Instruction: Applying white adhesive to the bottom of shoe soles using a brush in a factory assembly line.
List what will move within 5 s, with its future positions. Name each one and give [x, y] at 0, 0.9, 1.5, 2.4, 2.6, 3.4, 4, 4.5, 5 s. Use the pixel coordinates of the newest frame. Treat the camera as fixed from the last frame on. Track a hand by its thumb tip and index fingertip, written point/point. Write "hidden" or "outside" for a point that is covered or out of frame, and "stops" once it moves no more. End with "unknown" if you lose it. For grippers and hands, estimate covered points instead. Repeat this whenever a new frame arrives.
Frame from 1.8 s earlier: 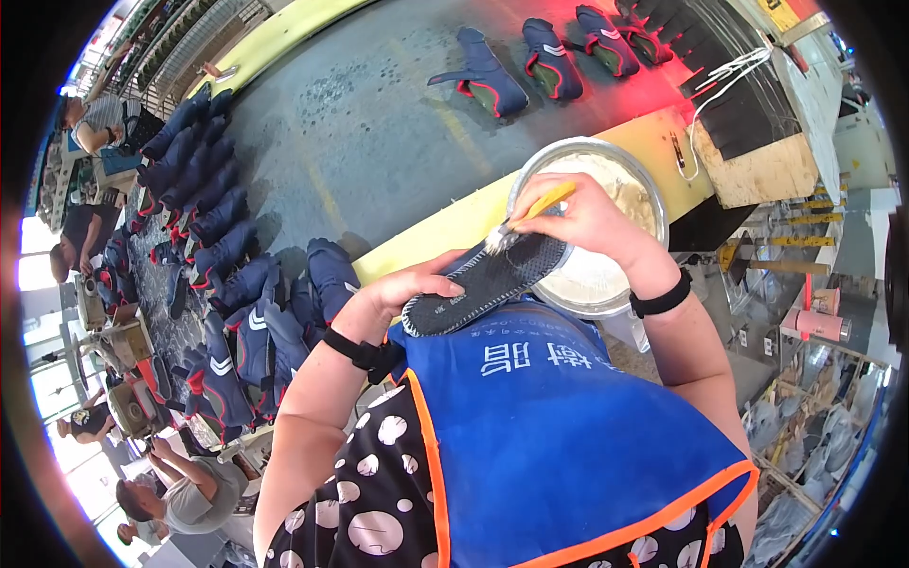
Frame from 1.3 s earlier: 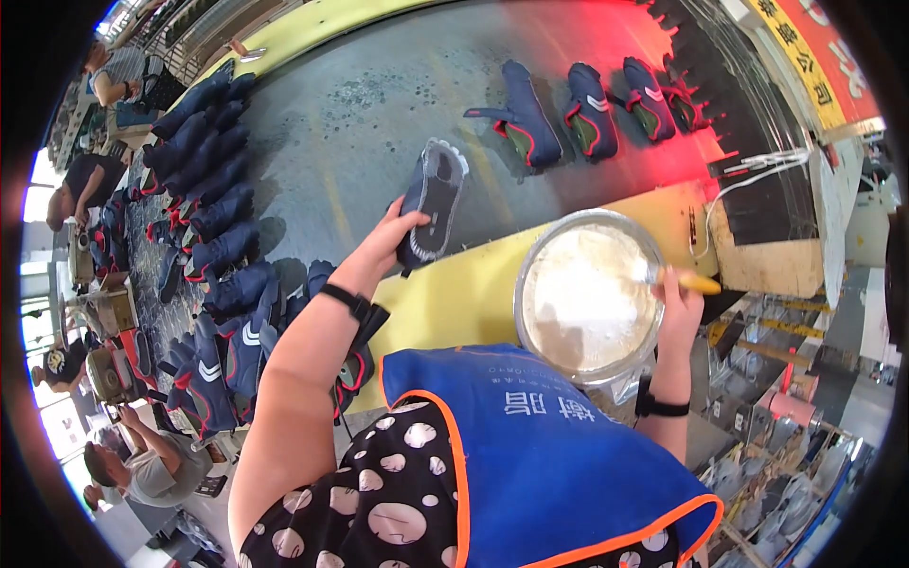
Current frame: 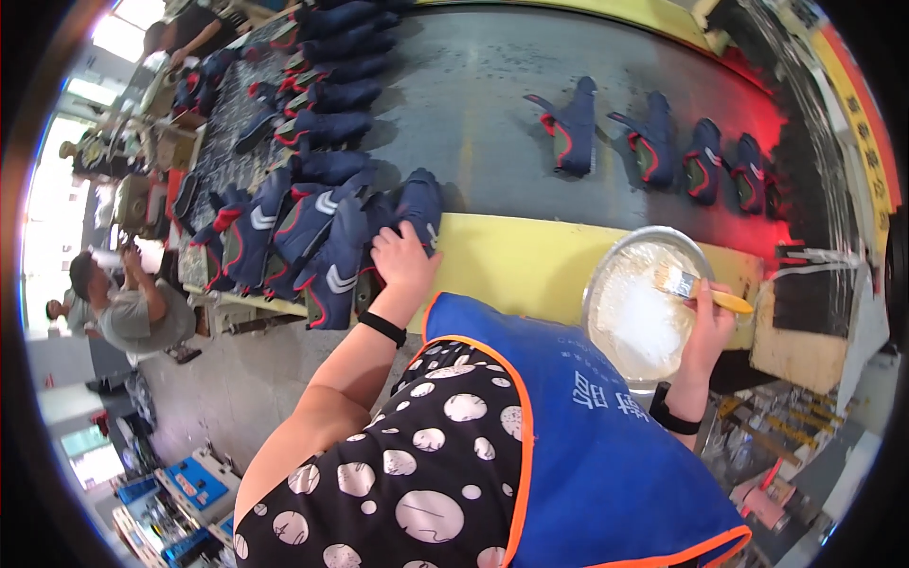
yellow-handled glue brush: [703, 293] [657, 317] [671, 333] [683, 334] [661, 337] [675, 328] [691, 316] [664, 308] [658, 310]
navy shoe with red trim: [418, 213] [503, 225] [528, 254] [562, 300] [551, 300] [566, 294] [582, 303] [559, 306] [556, 306]
left hand: [437, 251]/[404, 231] [492, 267]/[492, 202] [520, 273]/[533, 233] [557, 305]/[571, 284] [547, 300]/[561, 284] [543, 303]/[569, 268] [554, 310]/[590, 262] [541, 294]/[556, 286] [533, 294]/[552, 281]
right hand: [705, 282]/[699, 285] [649, 313]/[655, 313] [664, 325]/[668, 326] [674, 328]/[679, 325] [651, 326]/[660, 321] [667, 317]/[667, 333] [681, 303]/[683, 320] [654, 305]/[663, 296] [647, 306]/[654, 300]

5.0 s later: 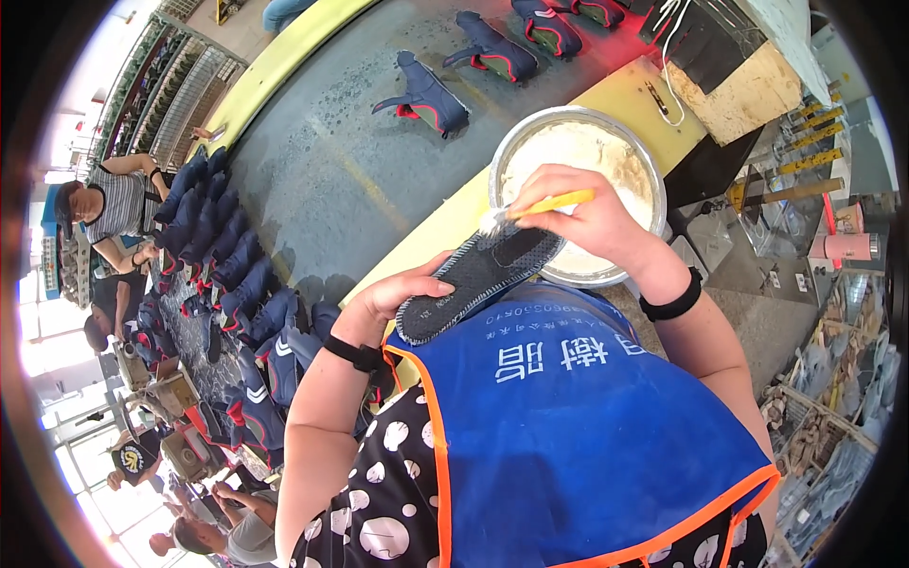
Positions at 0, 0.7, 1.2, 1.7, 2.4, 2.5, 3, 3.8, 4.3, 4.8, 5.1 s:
yellow-handled glue brush: [543, 206] [558, 200] [641, 181] [653, 175] [614, 133] [605, 130] [605, 142] [596, 141] [617, 140] [596, 153] [591, 143]
navy shoe with red trim: [477, 277] [460, 261] [350, 216] [370, 134] [391, 122] stops
navy shoe with red trim: hidden hidden hidden hidden [189, 218] [185, 231] [197, 229] [352, 244] [399, 286] stops
navy shoe with red trim: hidden hidden hidden hidden [218, 271] [218, 271] [218, 271] [218, 271] [218, 271] [264, 289] [290, 205]
left hand: [446, 287]/[470, 256] [437, 286]/[454, 251] [361, 227]/[364, 213] [408, 145]/[370, 135] [191, 248]/[181, 259] [180, 240]/[169, 256] [180, 248]/[181, 258] [311, 262]/[318, 271] [255, 281]/[253, 287] [261, 278]/[259, 287] [277, 225]/[280, 230]
right hand: [530, 213]/[530, 202] [545, 207]/[552, 204] [633, 173]/[631, 181] [649, 163]/[650, 178] [597, 120]/[599, 131] [593, 123]/[596, 134] [597, 131]/[600, 140] [588, 130]/[589, 138] [601, 130]/[605, 139] [591, 138]/[593, 143] [587, 132]/[587, 139]

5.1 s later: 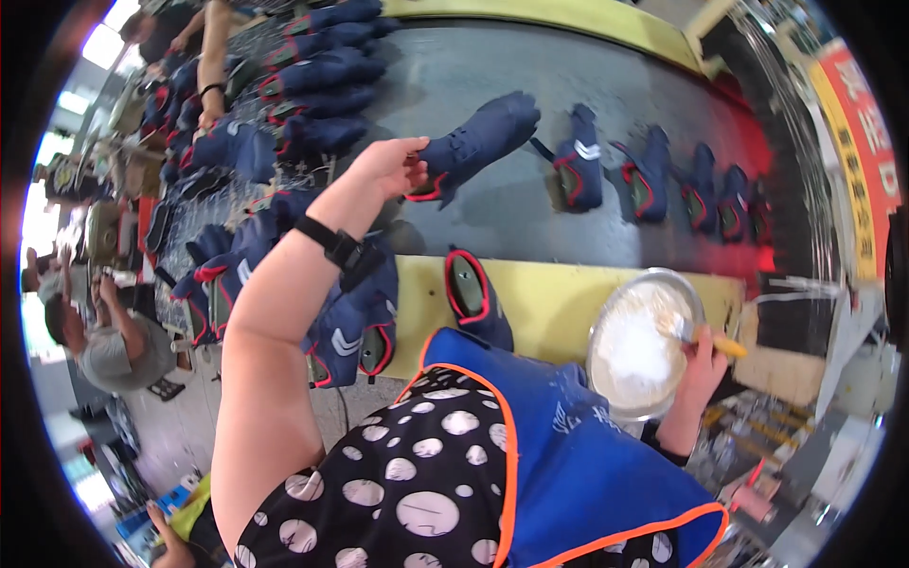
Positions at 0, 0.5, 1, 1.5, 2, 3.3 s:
yellow-handled glue brush: [703, 337] [715, 357] [718, 340] [702, 332] [711, 348] [721, 348]
navy shoe with red trim: [472, 146] [543, 286] stops
navy shoe with red trim: hidden [310, 173] [309, 172] [318, 168] [380, 162] [488, 296]
left hand: [426, 140]/[424, 147] [533, 266]/[537, 276] [302, 186]/[267, 161] [316, 184]/[299, 175] [339, 141]/[331, 140] [495, 311]/[484, 311]
right hand: [709, 329]/[702, 331] [721, 350]/[716, 348] [722, 330]/[715, 328] [708, 323]/[702, 324] [718, 337]/[710, 339] [724, 338]/[716, 342]

